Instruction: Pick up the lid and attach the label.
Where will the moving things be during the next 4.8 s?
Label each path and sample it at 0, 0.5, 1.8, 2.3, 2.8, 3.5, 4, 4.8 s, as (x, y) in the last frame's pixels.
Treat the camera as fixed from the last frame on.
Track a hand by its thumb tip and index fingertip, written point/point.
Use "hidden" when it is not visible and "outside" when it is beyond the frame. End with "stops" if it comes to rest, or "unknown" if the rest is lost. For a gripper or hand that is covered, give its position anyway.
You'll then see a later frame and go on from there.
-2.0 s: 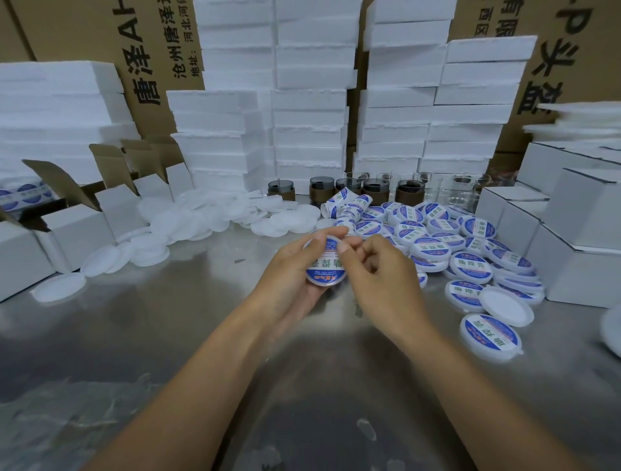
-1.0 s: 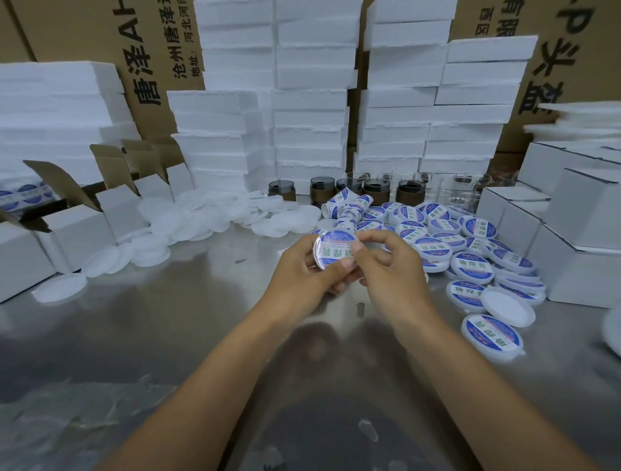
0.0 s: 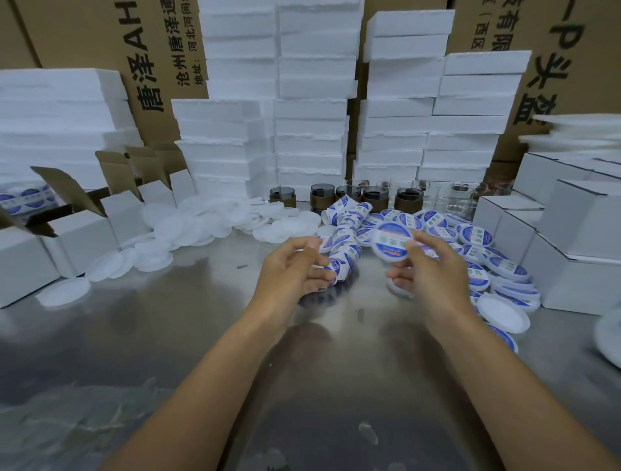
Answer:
round plastic lid with blue label: (392, 242) (425, 261) stops
round white plastic lid: hidden hidden (312, 209) (311, 267) (268, 252) (262, 254) (281, 263) (295, 259)
strip of blue labels on white backing paper: (342, 254) (342, 254) (342, 254) (342, 254) (302, 261) (308, 265) (330, 276) (360, 228)
left hand: (317, 240)/(323, 242) (270, 237)/(276, 236) (288, 202)/(295, 206) (317, 241)/(329, 247) (264, 230)/(275, 224) (260, 231)/(266, 222) (306, 254)/(306, 253) (334, 255)/(333, 240)
right hand: (406, 239)/(406, 229) (427, 258)/(433, 230) (366, 264)/(363, 254) (319, 260)/(311, 261) (307, 256)/(314, 236) (320, 279)/(314, 242) (352, 295)/(338, 272) (383, 230)/(392, 223)

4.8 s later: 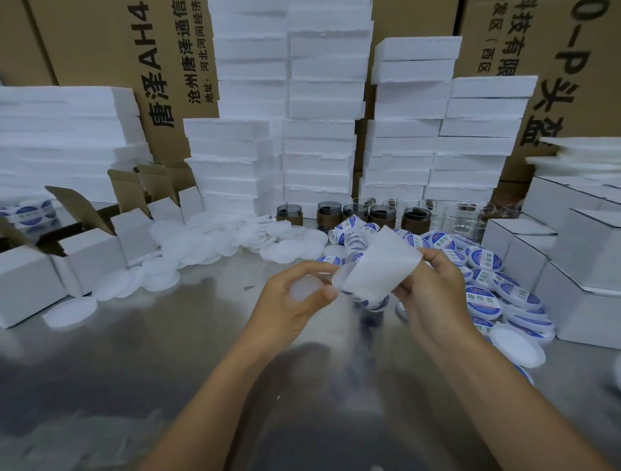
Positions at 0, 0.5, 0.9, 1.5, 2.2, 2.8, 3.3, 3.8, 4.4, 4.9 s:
round white plastic lid: (306, 288) (326, 329) (335, 319) (341, 304) (347, 327) (343, 323) (343, 321) (338, 312) (321, 285) (365, 302)
strip of blue labels on white backing paper: (376, 267) (365, 267) (393, 288) (384, 351) (390, 337) (389, 338) (392, 340) (385, 344) (385, 333) (394, 362)
round blue sticker label: hidden hidden hidden (379, 316) (384, 313) (378, 315) (379, 317) (374, 322) (415, 268) (420, 269)
left hand: (346, 286)/(344, 269) (319, 257)/(359, 306) (335, 265)/(363, 290) (379, 319)/(373, 289) (388, 311)/(383, 306) (372, 293)/(376, 304) (371, 292)/(378, 305) (367, 292)/(373, 300) (354, 275)/(348, 275) (349, 255)/(384, 268)
right hand: (394, 257)/(403, 251) (364, 270)/(366, 257) (392, 307)/(396, 305) (382, 420)/(404, 376) (383, 306)/(406, 284) (385, 315)/(390, 295) (384, 320)/(387, 304) (380, 319)/(379, 319) (446, 276)/(433, 276) (433, 276)/(432, 267)

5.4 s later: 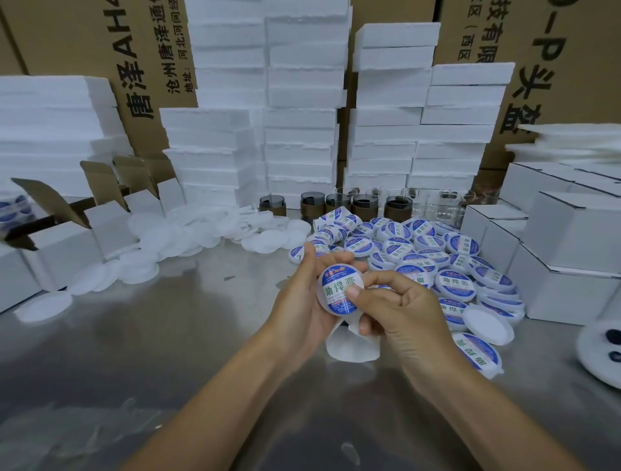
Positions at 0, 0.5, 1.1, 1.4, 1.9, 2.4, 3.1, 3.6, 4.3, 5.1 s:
round white plastic lid: (341, 289) (343, 293) (346, 295) (350, 295) (347, 291) (360, 288) (350, 284) (351, 279) (454, 273) (449, 295)
round blue sticker label: (341, 288) (343, 292) (346, 295) (350, 295) (347, 291) (360, 288) (350, 284) (351, 279) (454, 272) (449, 294)
left hand: (312, 243)/(354, 260) (336, 256)/(358, 265) (344, 295)/(364, 270) (357, 297)/(370, 264) (354, 272)/(371, 254) (379, 311)/(375, 284) (350, 265)/(357, 271) (342, 259)/(350, 266) (255, 241)/(261, 238) (276, 237)/(261, 226)
right hand: (343, 287)/(354, 286) (348, 287)/(359, 289) (349, 287)/(362, 291) (358, 288)/(370, 291) (358, 274)/(351, 291) (371, 263)/(370, 290) (353, 280)/(361, 269) (360, 280)/(366, 266) (442, 278)/(462, 254) (400, 306)/(397, 277)

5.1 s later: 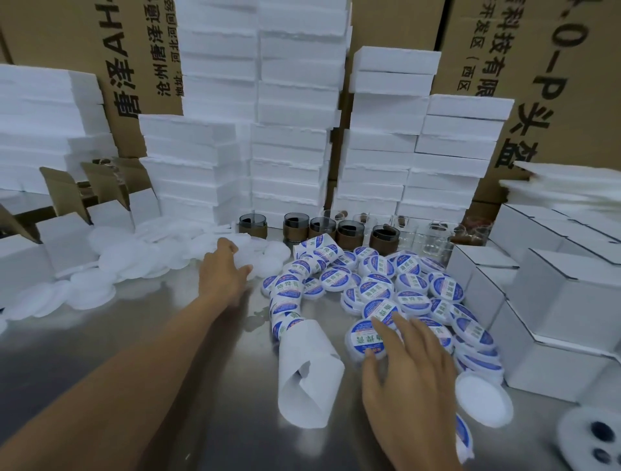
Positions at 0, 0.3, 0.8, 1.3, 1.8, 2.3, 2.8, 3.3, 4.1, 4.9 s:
round white plastic lid: (247, 262) (247, 268) (246, 330) (263, 374) (264, 381) (267, 387) (262, 390) (259, 387) (255, 374) (272, 372)
strip of blue labels on white backing paper: (303, 352) (303, 352) (303, 366) (326, 348) (311, 355) (311, 362) (309, 373) (307, 359) (300, 378) (281, 458)
round blue sticker label: hidden hidden hidden (335, 321) (306, 348) (311, 352) (312, 360) (312, 361) (332, 352) (282, 354)
left hand: (250, 263)/(235, 251) (247, 255)/(258, 245) (260, 299)/(273, 287) (292, 322)/(304, 337) (310, 337)/(312, 336) (307, 341)/(317, 341) (308, 342)/(312, 349) (308, 340)/(306, 351) (299, 324)/(298, 339) (264, 283)/(308, 315)
right hand: (370, 363)/(370, 328) (328, 352)/(321, 328) (315, 335)/(328, 338) (321, 334)/(337, 323) (289, 363)/(312, 330) (311, 349)/(316, 324) (321, 350)/(323, 346) (328, 359)/(321, 360) (325, 329)/(330, 367) (290, 351)/(297, 357)

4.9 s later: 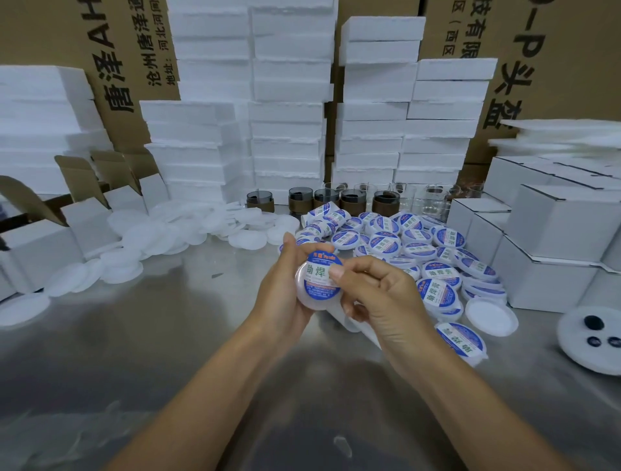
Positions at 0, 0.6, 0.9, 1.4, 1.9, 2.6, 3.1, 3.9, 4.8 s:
round white plastic lid: (317, 286) (323, 283) (325, 283) (329, 286) (338, 288) (342, 299) (330, 281) (337, 272) (342, 267)
round blue sticker label: (321, 275) (323, 281) (325, 283) (329, 286) (338, 288) (342, 299) (330, 281) (337, 272) (342, 267)
left hand: (291, 231)/(334, 253) (296, 231)/(337, 253) (320, 249)/(341, 254) (329, 291)/(349, 259) (353, 301)/(361, 261) (349, 291)/(364, 272) (331, 259)/(345, 245) (351, 258)/(344, 239) (339, 263)/(339, 244)
right hand: (328, 271)/(334, 277) (326, 277)/(342, 280) (327, 277)/(343, 280) (331, 280)/(347, 284) (344, 275)/(355, 283) (352, 269)/(372, 287) (333, 266)/(326, 281) (342, 262)/(338, 270) (353, 257)/(356, 256)

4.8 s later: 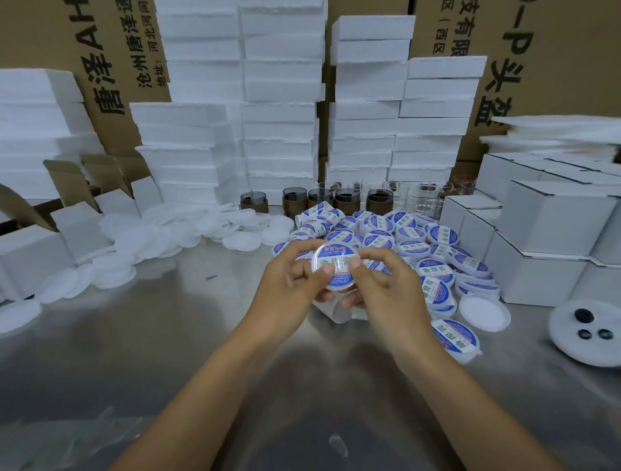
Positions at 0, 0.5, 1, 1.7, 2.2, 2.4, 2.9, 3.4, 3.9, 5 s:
round white plastic lid: (336, 266) (330, 259) (420, 245) (406, 246) stops
round white plastic lid: (244, 241) (244, 241) (244, 241) (245, 240) (254, 230) (285, 235) (318, 275) (296, 267) (291, 283) (278, 277)
strip of blue labels on white backing paper: (335, 309) (335, 309) (335, 309) (335, 309) (335, 309) (335, 309) (335, 309) (335, 309) (311, 301) (319, 285)
round blue sticker label: (336, 266) (330, 259) (420, 245) (406, 245) stops
left hand: (332, 263)/(332, 244) (323, 247)/(330, 239) (271, 245)/(278, 243) (256, 247)/(247, 235) (264, 225)/(259, 240) (275, 205)/(293, 229) (302, 235)/(319, 256) (306, 246)/(316, 243) (296, 263)/(306, 259) (293, 259)/(300, 254)
right hand: (346, 257)/(349, 256) (339, 258)/(342, 239) (426, 249)/(433, 237) (386, 263)/(391, 239) (363, 274)/(363, 255) (352, 274)/(349, 262) (337, 265)/(330, 262) (346, 263)/(334, 264) (324, 284)/(326, 271) (328, 279)/(330, 250)

